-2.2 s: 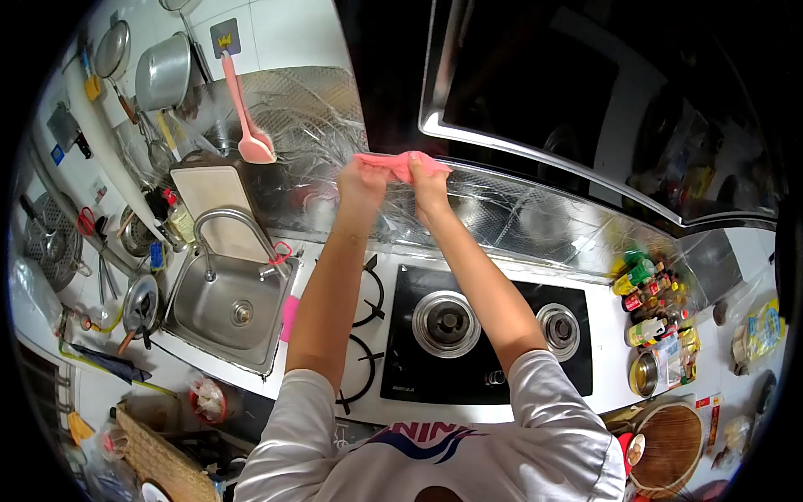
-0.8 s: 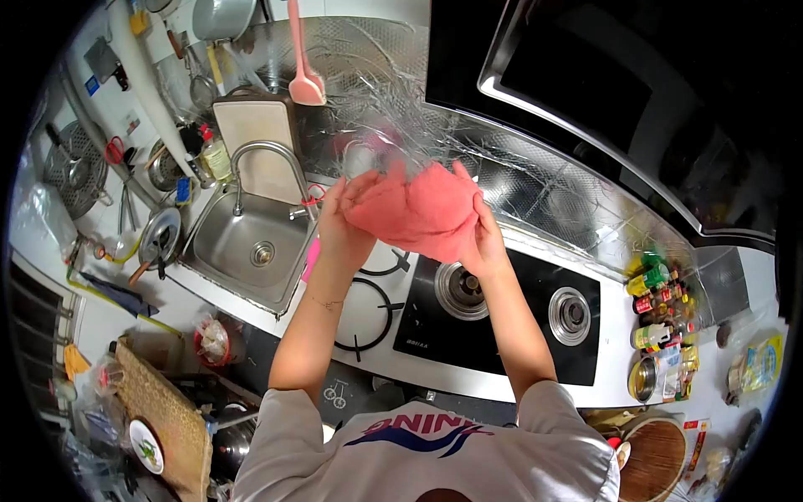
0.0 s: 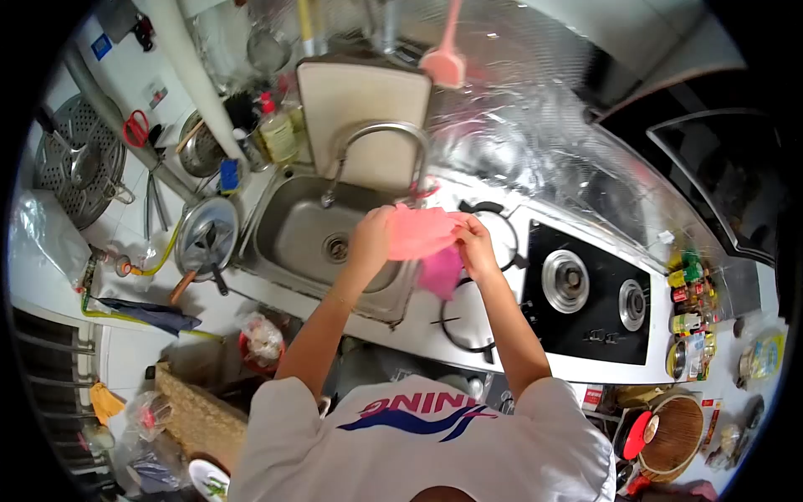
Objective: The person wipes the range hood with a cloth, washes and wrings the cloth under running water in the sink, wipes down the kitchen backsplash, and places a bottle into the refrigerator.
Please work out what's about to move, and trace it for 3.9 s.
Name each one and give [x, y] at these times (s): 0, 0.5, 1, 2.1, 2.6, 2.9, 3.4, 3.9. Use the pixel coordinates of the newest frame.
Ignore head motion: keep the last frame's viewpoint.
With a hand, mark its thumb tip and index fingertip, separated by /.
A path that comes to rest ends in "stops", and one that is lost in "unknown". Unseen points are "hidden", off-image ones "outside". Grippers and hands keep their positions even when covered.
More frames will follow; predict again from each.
salmon-pink cloth: [419, 232] [343, 240] [327, 234] [319, 228] [323, 243] [325, 244] [324, 248] [319, 221]
left hand: [394, 221]/[394, 213] [334, 226]/[335, 222] [323, 211]/[327, 213] [321, 205]/[320, 205] [335, 216]/[329, 227] [338, 221]/[333, 226] [338, 215]/[333, 219] [321, 220]/[327, 217]
right hand: [456, 230]/[451, 216] [398, 207]/[409, 212] [396, 210]/[403, 223] [328, 222]/[329, 221] [339, 227]/[333, 232] [340, 227]/[336, 231] [336, 232]/[335, 237] [329, 219]/[330, 220]

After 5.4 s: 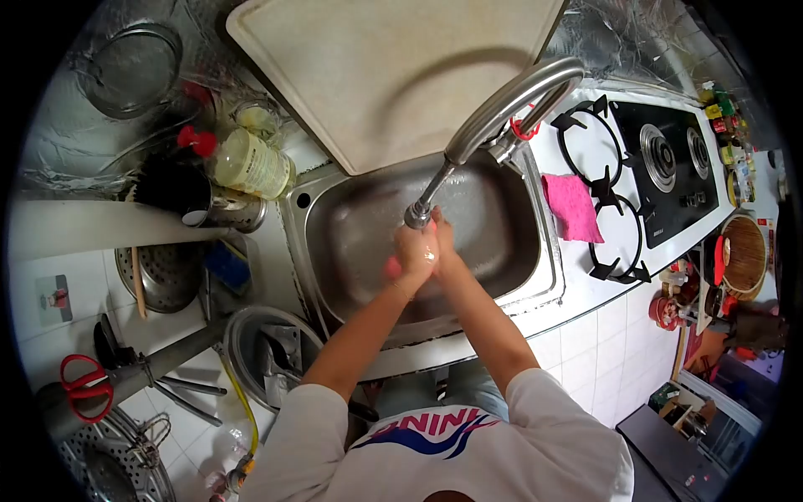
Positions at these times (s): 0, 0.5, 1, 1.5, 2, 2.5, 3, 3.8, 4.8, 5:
salmon-pink cloth: [412, 255] [412, 242] [387, 234] [426, 247] [422, 243] [411, 256] [435, 234] [421, 248] [421, 249] [443, 240]
left hand: [425, 211]/[418, 219] [388, 202]/[381, 212] [343, 216]/[333, 221] [400, 234]/[404, 229] [439, 233]/[435, 236] [428, 216]/[422, 222] [434, 227]/[426, 227] [407, 207]/[414, 206] [421, 220]/[417, 216] [439, 234]/[432, 226]
right hand: [428, 210]/[414, 214] [434, 236]/[434, 240] [450, 227]/[453, 234] [431, 216]/[420, 215] [446, 212]/[432, 221] [423, 222]/[412, 229] [423, 219]/[415, 222] [424, 216]/[415, 220] [424, 226]/[414, 228] [431, 218]/[421, 219]

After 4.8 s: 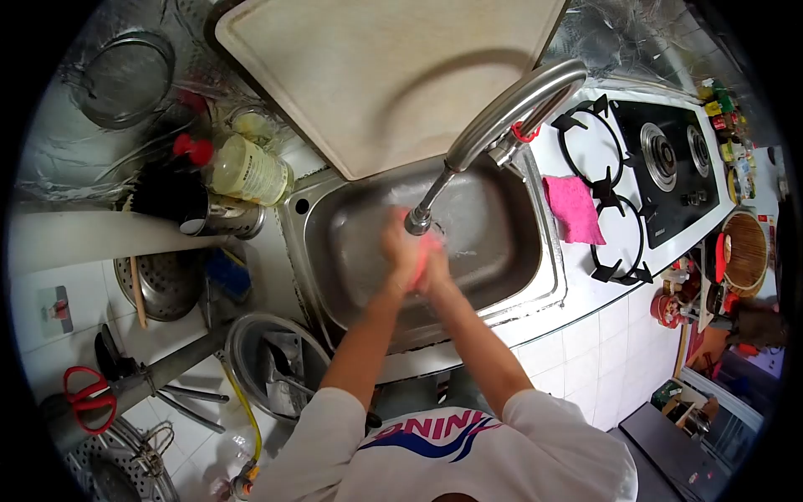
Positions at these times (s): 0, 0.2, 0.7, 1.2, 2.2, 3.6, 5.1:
salmon-pink cloth: [422, 254] [443, 244] [420, 257] [419, 254] [414, 259] [434, 235] [431, 239]
left hand: [421, 224]/[417, 220] [439, 238]/[432, 230] [414, 217]/[410, 218] [406, 217]/[411, 223] [410, 223]/[399, 227] [422, 227]/[417, 230] [413, 228]/[405, 231]
right hand: [425, 230]/[415, 232] [431, 222]/[421, 223] [422, 227]/[410, 227] [440, 230]/[413, 235] [409, 234]/[403, 233] [418, 223]/[408, 230] [405, 226]/[397, 227]

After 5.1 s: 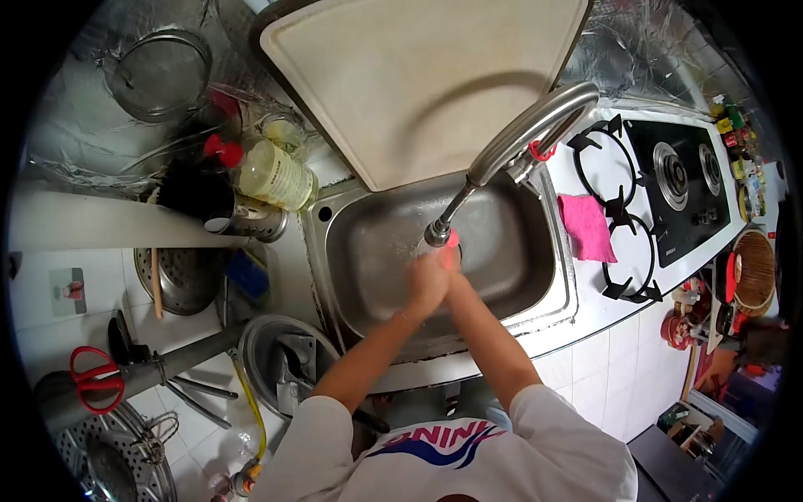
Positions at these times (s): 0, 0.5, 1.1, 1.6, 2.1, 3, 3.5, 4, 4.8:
salmon-pink cloth: [448, 252] [428, 259] [450, 264] [423, 263] [454, 257] [430, 256] [416, 240] [449, 253] [421, 255]
left hand: [432, 240]/[424, 243] [431, 248]/[433, 243] [448, 261]/[440, 237] [432, 226]/[418, 231] [446, 234]/[427, 236] [426, 237]/[430, 227] [438, 227]/[421, 229] [445, 236]/[432, 239] [426, 222]/[414, 233]
right hand: [424, 238]/[416, 240] [436, 246]/[429, 241] [442, 231]/[422, 236] [430, 244]/[420, 247] [434, 228]/[420, 238] [459, 234]/[444, 233] [431, 234]/[424, 235] [440, 224]/[433, 231] [424, 233]/[419, 235]

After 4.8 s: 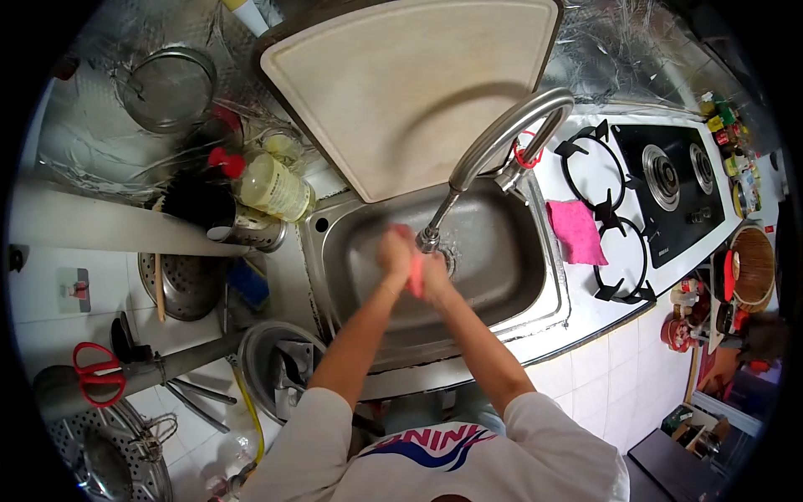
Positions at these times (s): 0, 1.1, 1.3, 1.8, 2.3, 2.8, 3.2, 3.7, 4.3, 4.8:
salmon-pink cloth: [414, 264] [423, 254] [443, 257] [441, 251] [434, 266] [420, 272] [437, 263] [434, 268] [426, 269] [421, 267]
left hand: [418, 231]/[407, 242] [397, 253]/[388, 233] [431, 279]/[424, 233] [431, 260]/[420, 249] [429, 277]/[438, 267] [402, 260]/[404, 249] [434, 242]/[444, 245] [414, 241]/[432, 234] [435, 245]/[438, 238] [397, 223]/[419, 220]
right hand: [417, 242]/[412, 245] [458, 234]/[462, 227] [456, 226]/[450, 228] [497, 227]/[492, 230] [440, 240]/[418, 245] [433, 247]/[419, 253] [419, 281]/[419, 264] [434, 255]/[416, 261] [407, 281]/[410, 278] [411, 269]/[409, 277]

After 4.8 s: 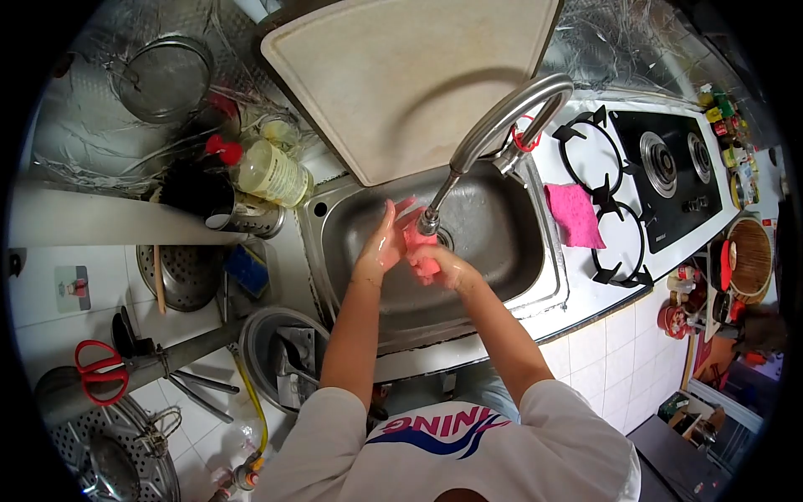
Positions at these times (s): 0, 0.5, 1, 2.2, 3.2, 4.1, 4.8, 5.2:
salmon-pink cloth: [420, 250] [423, 256] [425, 235] [508, 246] hidden [566, 249] [721, 213] [728, 216]
left hand: [397, 206]/[418, 203] [436, 226]/[440, 218] [414, 211]/[415, 208] [519, 219]/[529, 208] [481, 212]/[475, 206] [552, 235]/[552, 223] [735, 200]/[733, 194] [728, 194]/[727, 182]
right hand: [410, 252]/[409, 260] [409, 260]/[411, 262] [420, 248]/[431, 236] [508, 254]/[499, 263] [457, 252]/[466, 248] [584, 250]/[585, 232] [721, 217]/[717, 207] [746, 188]/[742, 184]

